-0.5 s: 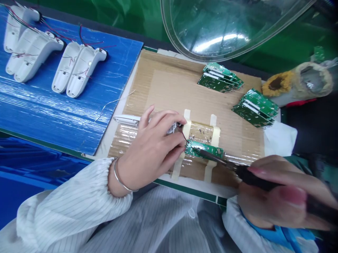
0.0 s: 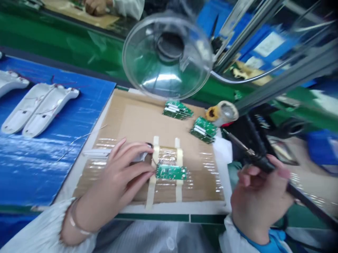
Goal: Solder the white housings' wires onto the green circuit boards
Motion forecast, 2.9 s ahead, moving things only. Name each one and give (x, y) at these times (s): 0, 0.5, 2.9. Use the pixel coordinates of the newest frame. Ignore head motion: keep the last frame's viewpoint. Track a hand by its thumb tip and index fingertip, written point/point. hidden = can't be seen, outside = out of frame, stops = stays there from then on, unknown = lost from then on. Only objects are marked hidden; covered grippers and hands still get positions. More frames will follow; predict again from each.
black-handled soldering iron: (267, 166) (240, 150) (200, 203)
white housing with wires: (117, 151) (119, 147) (126, 167)
left hand: (148, 169)/(155, 173) (146, 165)/(152, 165) (123, 193)/(135, 165)
right hand: (288, 172)/(270, 157) (231, 144)/(243, 131) (177, 202)/(188, 180)

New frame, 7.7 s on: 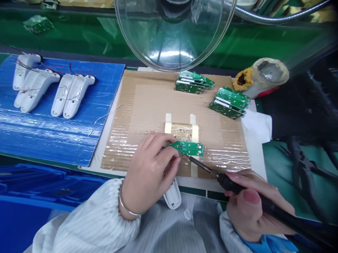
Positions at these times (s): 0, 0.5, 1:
white housing with wires: (169, 184) (169, 184) (159, 172)
left hand: (177, 157)/(179, 159) (177, 157)/(179, 158) (161, 163)/(170, 147)

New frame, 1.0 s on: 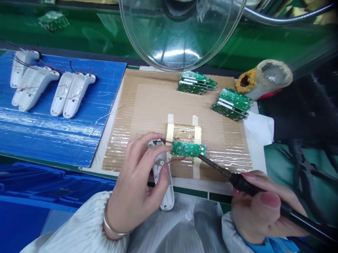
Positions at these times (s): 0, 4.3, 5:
black-handled soldering iron: (251, 189) (265, 136) (234, 144)
white housing with wires: (61, 93) (61, 93) (40, 81)
stack of green circuit boards: hidden (227, 124) (234, 125)
left hand: (164, 164)/(174, 149) (223, 152)/(231, 110) (71, 96)/(73, 95)
right hand: (257, 194)/(243, 174) (236, 141)/(269, 110) unknown

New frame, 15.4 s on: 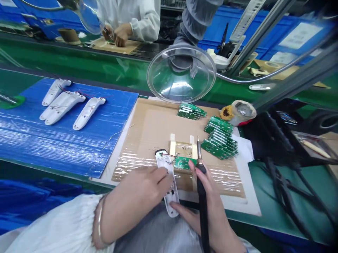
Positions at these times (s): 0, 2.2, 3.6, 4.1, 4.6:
black-handled soldering iron: (202, 184) hidden (230, 206) (230, 205) (224, 183)
white housing with wires: (168, 183) (176, 187) (177, 198) (178, 198) (174, 189)
left hand: (167, 190)/(171, 187) (182, 185)/(182, 191) (184, 170)/(185, 173) (184, 169)/(184, 173) (178, 173)/(181, 165)

